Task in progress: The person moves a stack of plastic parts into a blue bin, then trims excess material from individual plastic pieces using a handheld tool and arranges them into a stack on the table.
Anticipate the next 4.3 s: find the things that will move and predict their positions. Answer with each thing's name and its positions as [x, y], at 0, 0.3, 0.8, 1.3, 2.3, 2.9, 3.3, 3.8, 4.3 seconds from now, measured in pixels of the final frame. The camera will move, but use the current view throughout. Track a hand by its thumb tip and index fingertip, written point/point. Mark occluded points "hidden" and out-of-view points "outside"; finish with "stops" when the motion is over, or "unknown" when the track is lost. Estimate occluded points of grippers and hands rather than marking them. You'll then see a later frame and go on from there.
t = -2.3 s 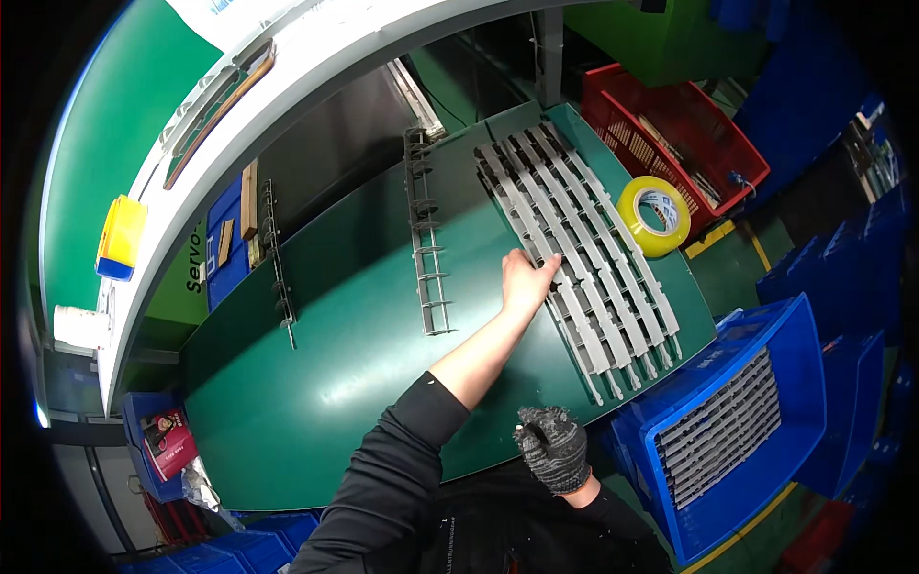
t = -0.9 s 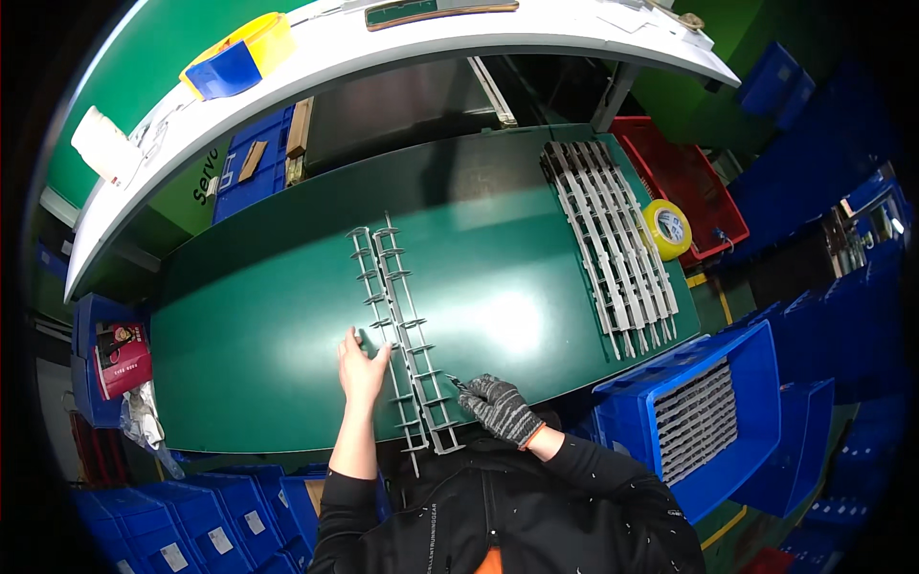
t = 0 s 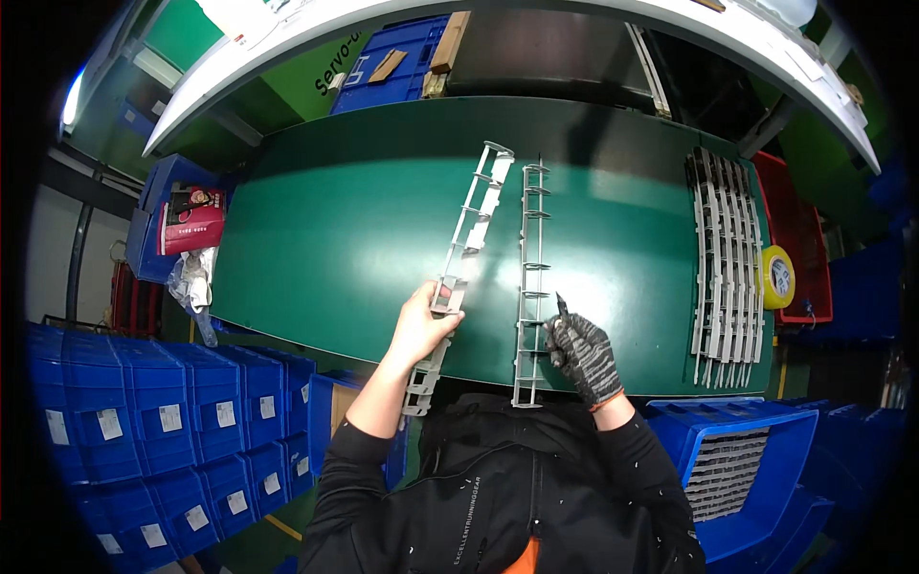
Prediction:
gray plastic finned strip: [457, 276] [489, 331] [473, 342] [479, 349] [477, 349] [521, 327] [547, 331] [545, 323] [502, 317]
small black trimming knife: [561, 307] [572, 267] [550, 292] [531, 323] [541, 330] [619, 272] [565, 310] [558, 321] [539, 317]
left hand: [460, 317]/[445, 304] [463, 405]/[458, 371] [471, 354]/[489, 342] [473, 363]/[489, 362] [472, 354]/[493, 353] [472, 369]/[490, 355] [477, 369]/[497, 361] [483, 364]/[499, 358] [495, 365]/[489, 364]
right hand: [556, 325]/[547, 329] [543, 289]/[537, 294] [556, 305]/[547, 303] [542, 331]/[540, 329] [547, 340]/[552, 336] [639, 249]/[603, 251] [571, 317]/[563, 317] [562, 329]/[553, 326] [550, 330]/[547, 329]

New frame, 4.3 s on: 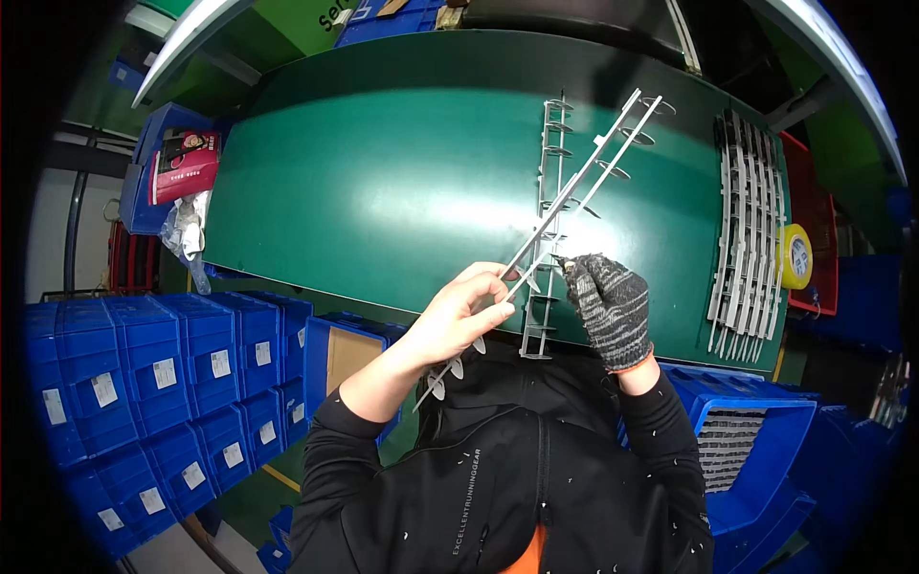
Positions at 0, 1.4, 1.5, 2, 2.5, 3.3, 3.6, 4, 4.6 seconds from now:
gray plastic finned strip: [534, 251] [620, 220] [620, 223] [563, 174] [587, 157] [550, 213] [527, 203] [526, 204] [491, 203]
small black trimming knife: [563, 261] hidden hidden [534, 264] [546, 245] [565, 212] [516, 277] [518, 269] hidden
left hand: [511, 310]/[504, 308] [475, 301]/[485, 294] [470, 304]/[476, 303] [495, 270]/[505, 278] [501, 268]/[499, 274] [485, 270]/[507, 262] [462, 251]/[496, 252] [461, 248]/[496, 250] [474, 270]/[481, 259]
right hand: [574, 276]/[571, 275] [590, 254]/[585, 237] [585, 259]/[580, 238] [553, 274]/[545, 272] [551, 314]/[534, 323] [564, 232]/[555, 231] [524, 296]/[527, 292] [525, 282]/[525, 279] [532, 259]/[558, 232]

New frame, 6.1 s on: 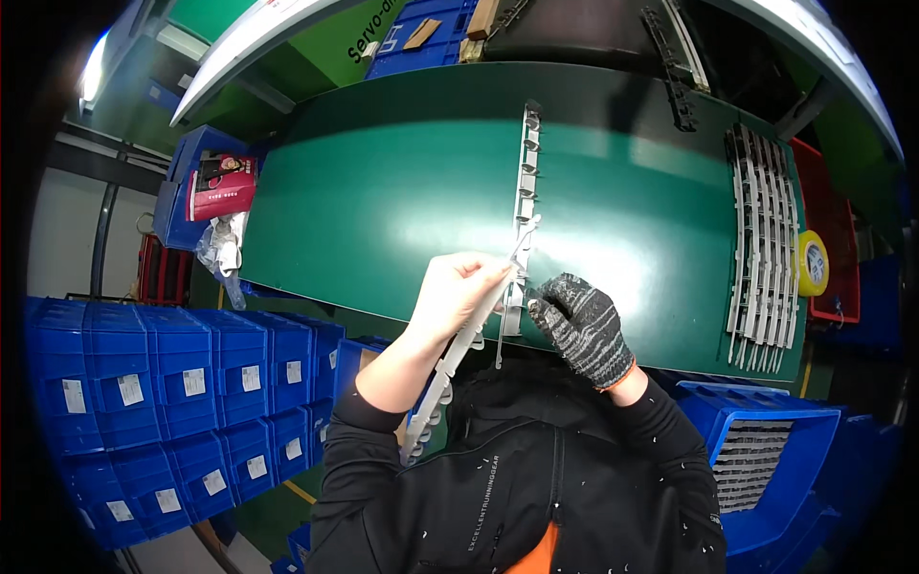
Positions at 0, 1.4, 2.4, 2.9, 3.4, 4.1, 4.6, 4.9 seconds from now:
gray plastic finned strip: [467, 337] [487, 340] [298, 282] [545, 278] [525, 309] [508, 292] stops
small black trimming knife: [530, 294] [535, 304] [596, 272] [585, 260] [573, 246] [531, 299] [534, 298] [568, 279]
left hand: [502, 261]/[508, 270] [524, 271]/[530, 287] [127, 297]/[146, 321] [316, 296]/[344, 311] [533, 271]/[555, 298] [510, 252]/[531, 264] [517, 254]/[535, 268] [518, 255]/[537, 271]
right hand: [536, 309]/[540, 299] [538, 317]/[536, 307] [563, 283]/[559, 281] [658, 230]/[653, 233] [572, 252]/[570, 246] [544, 314]/[553, 308] [547, 315]/[558, 308] [572, 295]/[580, 292]

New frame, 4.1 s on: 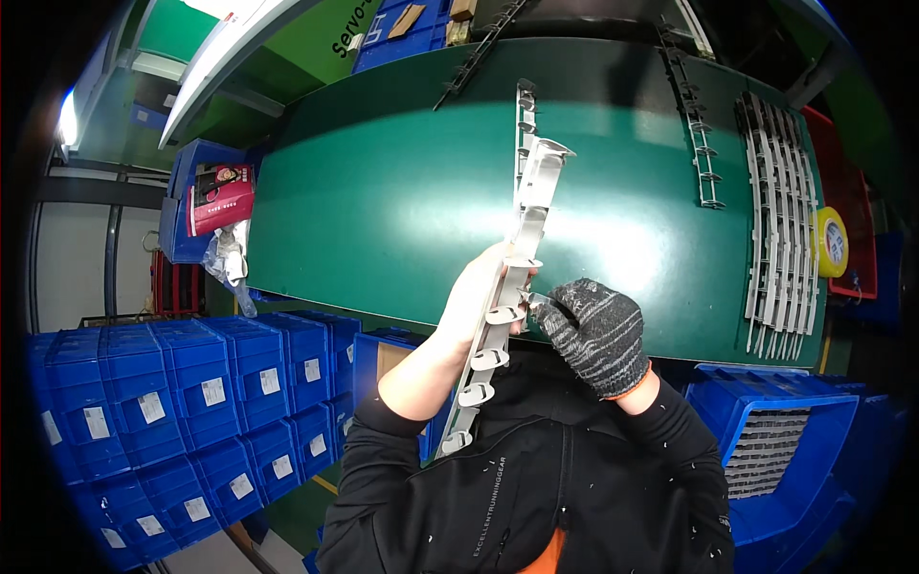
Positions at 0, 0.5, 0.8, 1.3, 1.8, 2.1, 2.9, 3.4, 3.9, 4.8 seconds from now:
gray plastic finned strip: [505, 294] [508, 295] [509, 296] [524, 271] [526, 270] [546, 290] [591, 202] [613, 210] [606, 208] [598, 203]
small black trimming knife: [531, 298] [534, 298] [570, 276] [575, 253] [597, 245] [609, 241] [579, 270] [598, 261] [579, 284] hidden
left hand: [505, 249]/[530, 259] [513, 252]/[535, 263] [512, 255]/[536, 267] [526, 249]/[516, 282] [540, 258]/[520, 281] [549, 269]/[535, 291] [491, 290]/[496, 316] [521, 275]/[516, 313] [540, 277]/[548, 299] [579, 316]/[572, 288]
right hand: [545, 314]/[556, 306] [549, 316]/[561, 307] [575, 293]/[583, 288] [590, 268]/[578, 268] [593, 305]/[585, 302] [602, 248]/[592, 250] [586, 290]/[579, 284] [604, 284]/[594, 280] [591, 302]/[587, 293] [586, 275]/[607, 248]

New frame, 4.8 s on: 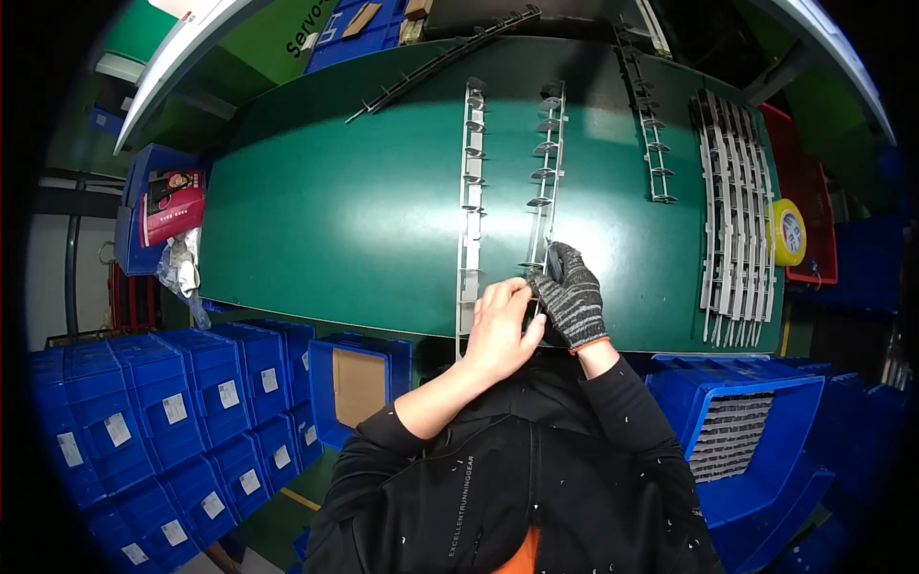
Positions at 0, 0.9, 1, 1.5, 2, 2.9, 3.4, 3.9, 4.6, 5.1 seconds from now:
gray plastic finned strip: [471, 208] [506, 269] [509, 275] [509, 265] [527, 218] [587, 172] [699, 192] [699, 209] stops
gray plastic finned strip: [546, 201] [542, 264] [545, 268] [558, 260] [538, 219] [589, 178] [703, 195] [706, 210] stops
gray plastic finned strip: [438, 62] [438, 62] [438, 62] [438, 62] [438, 62] [438, 62] [438, 62] [434, 65] [438, 170] [436, 229]
gray plastic finned strip: [646, 115] [646, 115] [646, 115] [646, 115] [646, 115] [646, 115] [646, 115] [646, 115] [557, 166] [526, 200]
small black trimming knife: hidden [567, 285] [569, 290] [586, 277] [606, 245] [629, 207] [630, 216] [632, 226] [580, 273] [537, 309]
left hand: [529, 314]/[521, 286] [492, 295]/[509, 279] [492, 298]/[511, 283] [500, 292]/[515, 278] [526, 288]/[526, 278] [589, 189]/[570, 170] [693, 209]/[668, 192] [460, 76]/[448, 58] [445, 227]/[442, 202] [452, 228]/[422, 201]
right hand: [535, 273]/[556, 246] [553, 311]/[549, 297] [555, 316]/[551, 301] [577, 299]/[566, 284] [543, 296]/[556, 268] [631, 212]/[640, 198] [711, 294]/[713, 284] [634, 233]/[642, 220] [523, 285]/[537, 259] [531, 327]/[525, 312]

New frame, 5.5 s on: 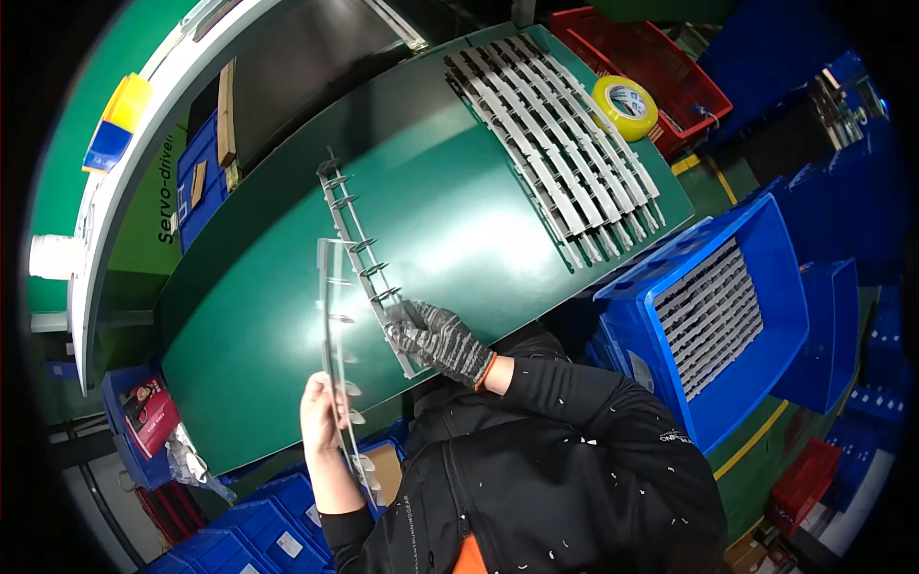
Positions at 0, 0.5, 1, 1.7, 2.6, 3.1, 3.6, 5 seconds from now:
gray plastic finned strip: [339, 366] [391, 369] [375, 377] [379, 372] [397, 377] [404, 310] [411, 319] [413, 323]
small black trimming knife: [415, 313] [405, 263] [386, 322] [398, 342] [398, 308] [399, 288] [404, 318] hidden
left hand: [332, 388]/[332, 378] [375, 387]/[396, 368] [359, 397]/[373, 370] [362, 391]/[379, 368] [365, 385]/[402, 357] [371, 401]/[385, 371] [385, 406]/[406, 378] [398, 384]/[398, 371]
right hand: [396, 333]/[388, 324] [389, 298]/[391, 307] [396, 317]/[404, 323] [408, 345]/[405, 339] [392, 297]/[379, 305] [409, 274]/[409, 295] [409, 328]/[405, 324] [402, 321]/[400, 314]

